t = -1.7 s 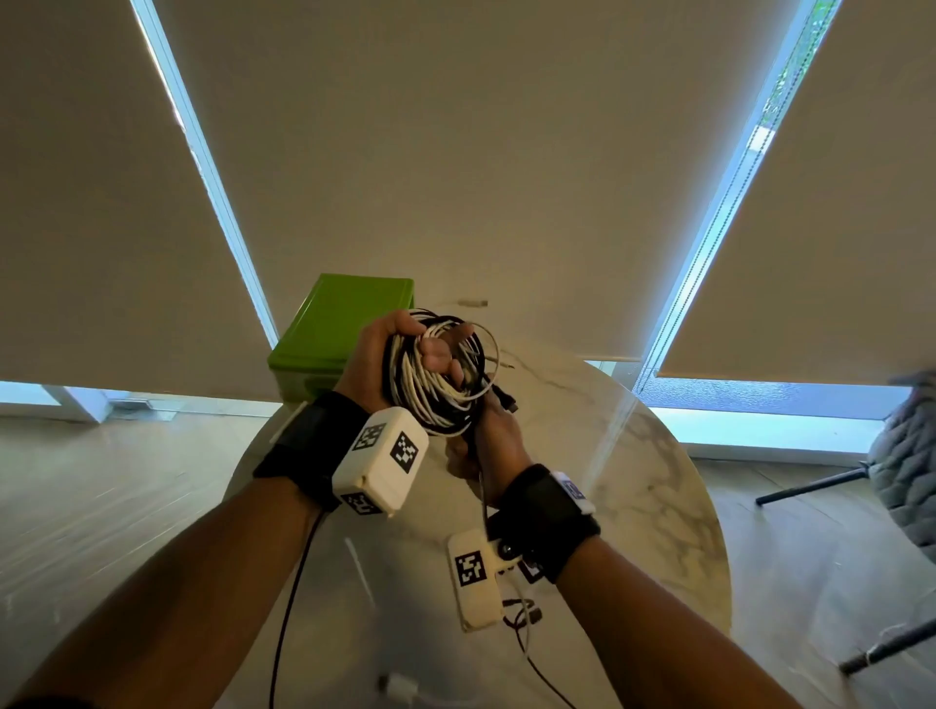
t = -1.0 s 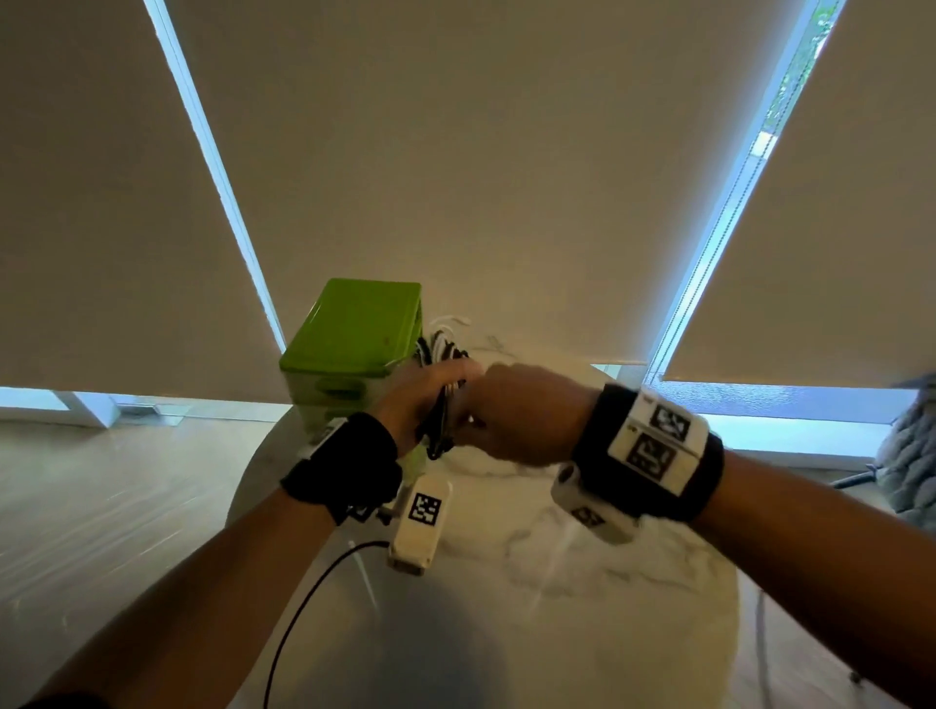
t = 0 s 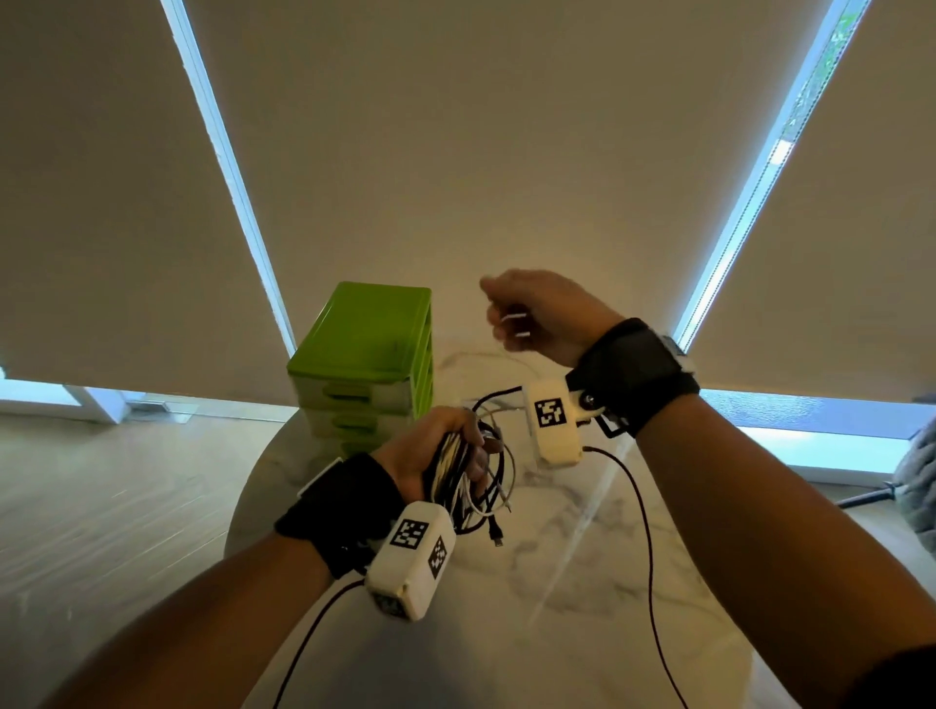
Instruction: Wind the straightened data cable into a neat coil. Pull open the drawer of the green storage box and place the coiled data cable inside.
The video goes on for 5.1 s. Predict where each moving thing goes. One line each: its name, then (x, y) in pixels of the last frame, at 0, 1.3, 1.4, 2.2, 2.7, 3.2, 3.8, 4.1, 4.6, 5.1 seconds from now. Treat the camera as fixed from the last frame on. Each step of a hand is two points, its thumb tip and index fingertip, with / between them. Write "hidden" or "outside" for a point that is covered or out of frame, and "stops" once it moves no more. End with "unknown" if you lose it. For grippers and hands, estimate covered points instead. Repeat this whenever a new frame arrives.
black and white cable coil: (471, 474) (439, 456) (440, 458) (435, 360) (454, 360) (432, 428) (374, 429) (347, 368) (359, 378) (361, 385)
left hand: (480, 449)/(497, 450) (454, 427)/(488, 430) (455, 429)/(488, 432) (441, 340)/(477, 337) (453, 374)/(454, 353) (428, 431)/(441, 419) (384, 432)/(389, 418) (357, 366)/(347, 355) (362, 374)/(366, 366) (364, 381)/(377, 368)
right hand: (482, 287)/(489, 303) (457, 405)/(447, 406) (467, 409)/(450, 406) (457, 328)/(455, 325) (452, 332)/(468, 325) (442, 427)/(442, 403) (382, 424)/(393, 401) (393, 448)/(381, 455) (370, 465)/(370, 473) (355, 496)/(358, 490)

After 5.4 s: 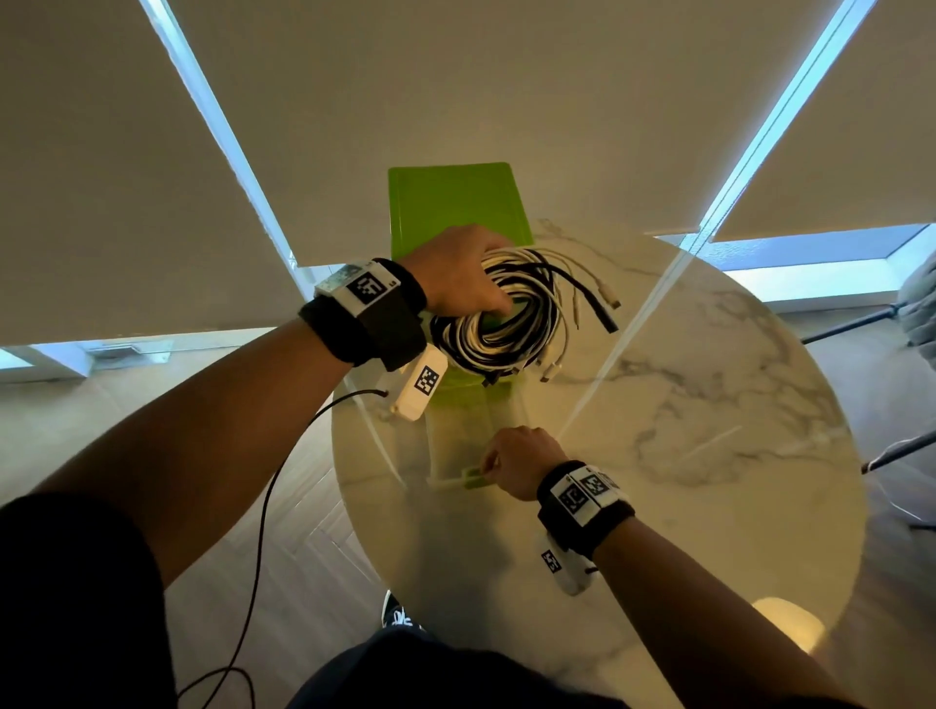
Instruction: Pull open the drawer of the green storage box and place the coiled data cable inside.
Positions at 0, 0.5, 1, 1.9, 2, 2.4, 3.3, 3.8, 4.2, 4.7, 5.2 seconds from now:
black and white cable coil: (500, 313) (507, 332) (504, 366) (462, 447) (465, 450) (460, 439) (451, 434) (457, 437) (457, 427) (457, 404) (453, 391)
clear drawer with green handle: (472, 434) (478, 461) (461, 477) stops
left hand: (513, 308)/(519, 276) (509, 310)/(524, 283) (513, 343)/(519, 311) (478, 422)/(482, 398) (486, 432)/(481, 405) (445, 434)/(443, 390) (478, 469)/(471, 393) (478, 375)/(494, 360) (487, 316)/(495, 258) (484, 311)/(494, 254) (451, 336)/(401, 247)
right hand: (473, 473)/(482, 474) (473, 508)/(490, 500) (589, 335)/(574, 348) (477, 382)/(481, 377) (479, 385)/(485, 383) (465, 391)/(478, 394) (488, 438)/(498, 396) (491, 460)/(494, 408) (494, 444)/(495, 415) (505, 422)/(500, 408) (502, 419)/(505, 382)

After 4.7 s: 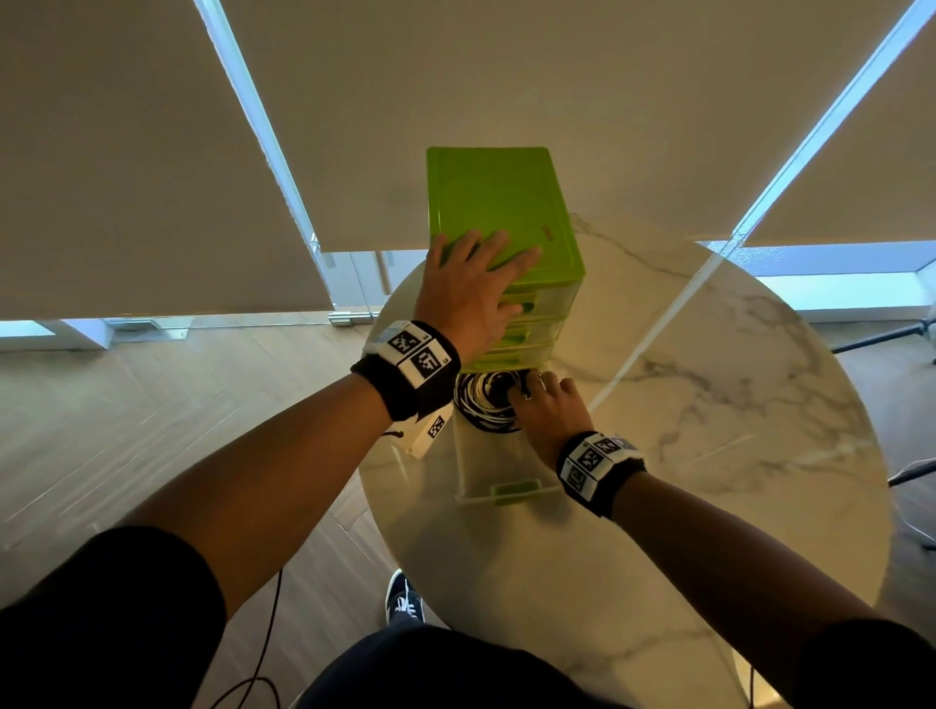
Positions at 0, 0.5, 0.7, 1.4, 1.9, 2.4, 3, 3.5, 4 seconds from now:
clear drawer with green handle: (505, 446) (505, 446) (505, 446) (491, 428) (491, 414) (489, 391) (481, 360) (486, 339) (483, 335)
left hand: (518, 304)/(532, 247) (483, 328)/(439, 235) (473, 439)/(441, 353) (469, 371)/(424, 326) (465, 339)/(454, 320) (451, 332)/(443, 318) (465, 375)/(436, 318) (452, 380)/(436, 324) (446, 353)/(433, 328)
right hand: (528, 418)/(523, 403) (525, 415)/(530, 377) (540, 499)/(545, 414) (534, 471)/(548, 398) (519, 463)/(543, 442) (529, 430)/(569, 351) (512, 401)/(541, 347) (505, 376)/(538, 320) (517, 353)/(531, 328)

